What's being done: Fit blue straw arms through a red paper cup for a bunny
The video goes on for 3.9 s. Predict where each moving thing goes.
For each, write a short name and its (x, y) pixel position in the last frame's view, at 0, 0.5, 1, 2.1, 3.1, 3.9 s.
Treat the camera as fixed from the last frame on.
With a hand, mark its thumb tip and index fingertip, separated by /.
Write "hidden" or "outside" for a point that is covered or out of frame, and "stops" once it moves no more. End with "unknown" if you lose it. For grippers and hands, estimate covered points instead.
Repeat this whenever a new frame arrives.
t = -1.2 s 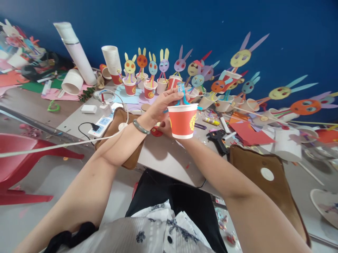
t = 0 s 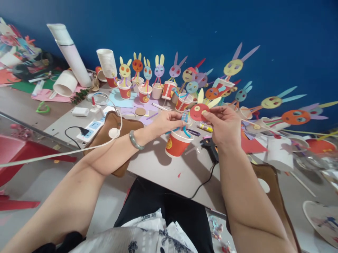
red paper bunny head with yellow ears: (200, 112) (200, 111) (190, 114) (187, 114) (185, 111) (185, 111)
left hand: (190, 124)/(185, 122) (187, 127)/(184, 127) (187, 127)/(187, 125) (190, 122)/(186, 123) (190, 119)/(187, 118) (184, 120)/(186, 121)
right hand: (201, 111)/(210, 111) (201, 109)/(212, 110) (191, 113)/(199, 115) (188, 113)/(194, 116) (184, 118)/(186, 117) (184, 118)/(186, 118)

